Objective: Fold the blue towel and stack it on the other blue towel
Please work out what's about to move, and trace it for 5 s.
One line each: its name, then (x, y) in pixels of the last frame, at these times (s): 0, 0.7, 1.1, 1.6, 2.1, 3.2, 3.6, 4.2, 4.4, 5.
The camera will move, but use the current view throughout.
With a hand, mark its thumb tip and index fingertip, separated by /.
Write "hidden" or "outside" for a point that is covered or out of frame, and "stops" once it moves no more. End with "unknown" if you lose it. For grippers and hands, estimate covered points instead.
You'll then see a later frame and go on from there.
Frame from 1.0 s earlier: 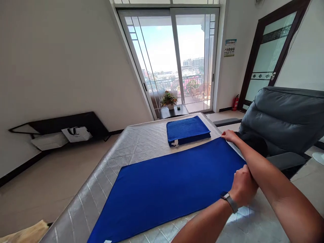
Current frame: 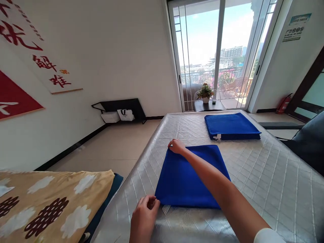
blue towel with white tag: (190, 178) (189, 174) (186, 146) (259, 176) outside (227, 176) (246, 197) (232, 147) (237, 139) (221, 169)
left hand: (158, 198)/(158, 201) (150, 187)/(148, 185) (132, 153)/(129, 147) (222, 187)/(188, 163) (286, 221)/(296, 213) (186, 197)/(187, 193) (182, 190)/(180, 179) (184, 120)/(178, 120) (181, 143)/(176, 139) (188, 187)/(185, 186)
right hand: (171, 147)/(168, 147) (179, 132)/(176, 131) (229, 106)/(221, 102) (309, 101)/(292, 98) (278, 89)/(272, 86) (282, 218)/(271, 213) outside/(318, 198) (290, 120)/(281, 120) (300, 144)/(286, 138) (270, 199)/(258, 195)

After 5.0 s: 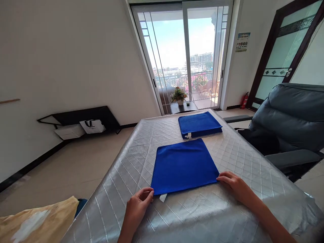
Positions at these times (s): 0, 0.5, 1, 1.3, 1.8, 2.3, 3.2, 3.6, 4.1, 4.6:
left hand: (155, 190)/(154, 190) (150, 195)/(153, 194) (197, 176)/(199, 170) (195, 176)/(192, 164) (165, 190)/(157, 177) (201, 164)/(195, 155) (163, 163)/(156, 157) (164, 163)/(158, 157) (165, 162)/(156, 157) (204, 148)/(199, 142)
right hand: (222, 180)/(215, 180) (224, 185)/(215, 184) (203, 171)/(203, 161) (203, 173)/(205, 161) (199, 163)/(201, 153) (199, 157)/(200, 148) (197, 149)/(198, 143) (196, 147)/(197, 140) (196, 147)/(197, 141) (198, 149)/(197, 141)

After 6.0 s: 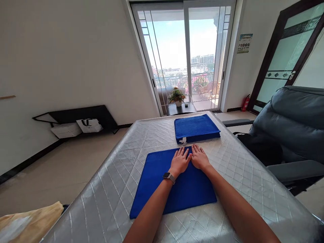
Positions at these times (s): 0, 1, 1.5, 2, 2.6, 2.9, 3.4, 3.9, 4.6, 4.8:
left hand: (190, 155)/(188, 149) (160, 159)/(155, 153) (161, 159)/(154, 152) (194, 160)/(190, 152) (154, 164)/(147, 158) (154, 164)/(147, 158) (174, 161)/(171, 154) (178, 156)/(174, 150) (157, 160)/(150, 154) (157, 160)/(151, 154)

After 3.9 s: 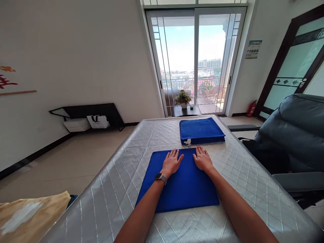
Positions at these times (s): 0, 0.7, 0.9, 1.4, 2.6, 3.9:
left hand: (182, 157)/(179, 151) (162, 158)/(156, 153) (162, 158)/(156, 153) (185, 164)/(183, 156) unknown
right hand: (194, 155)/(197, 147) (194, 155)/(197, 148) (193, 159)/(196, 151) (194, 160)/(197, 152) (194, 164)/(198, 155) (195, 166)/(198, 157)

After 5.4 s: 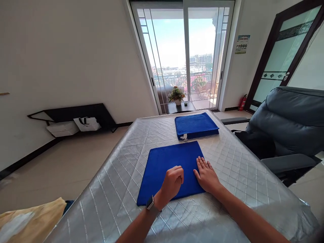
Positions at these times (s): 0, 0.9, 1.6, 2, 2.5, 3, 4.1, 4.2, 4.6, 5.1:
left hand: (180, 172)/(182, 183) (166, 181)/(163, 168) (157, 185)/(151, 174) (195, 157)/(192, 150) (161, 159)/(155, 153) (161, 159)/(155, 153) (184, 153)/(184, 146) (174, 153)/(173, 148) (159, 155)/(155, 150) (159, 155)/(155, 150)

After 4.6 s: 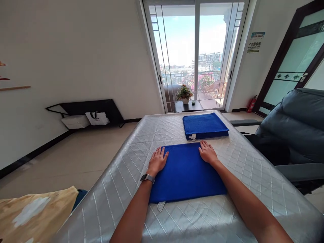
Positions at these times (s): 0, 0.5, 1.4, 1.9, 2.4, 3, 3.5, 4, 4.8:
left hand: (168, 153)/(164, 147) (169, 153)/(164, 148) (180, 150)/(173, 145) (186, 161)/(183, 153) unknown
right hand: (200, 148)/(201, 141) (201, 153)/(203, 146) (201, 155)/(203, 147) stops

